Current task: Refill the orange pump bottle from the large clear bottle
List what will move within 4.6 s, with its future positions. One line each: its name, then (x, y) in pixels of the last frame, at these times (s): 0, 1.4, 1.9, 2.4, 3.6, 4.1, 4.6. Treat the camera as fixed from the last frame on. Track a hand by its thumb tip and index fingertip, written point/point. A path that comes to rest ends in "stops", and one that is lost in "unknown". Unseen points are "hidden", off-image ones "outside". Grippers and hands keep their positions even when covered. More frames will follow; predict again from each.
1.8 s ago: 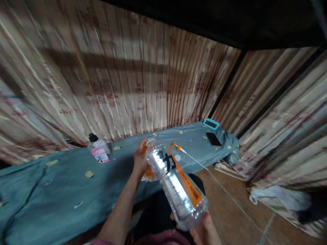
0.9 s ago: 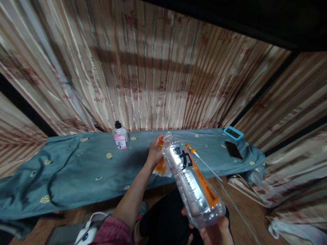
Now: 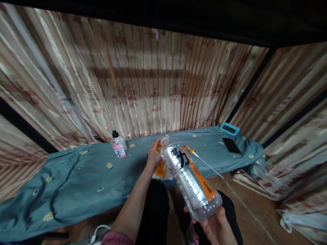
large clear bottle with silver and orange label: (189, 180) hidden hidden (200, 186) (196, 181) hidden hidden
left hand: (165, 146)/(162, 139) (168, 146)/(163, 140) (158, 143)/(163, 139) (156, 141)/(163, 138) (167, 147)/(162, 138) (166, 148)/(162, 140) (163, 147)/(160, 142)

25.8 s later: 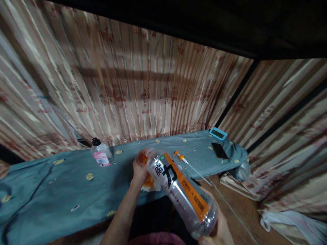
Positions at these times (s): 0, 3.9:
right hand: (205, 236)/(195, 189) (206, 210)/(196, 183)

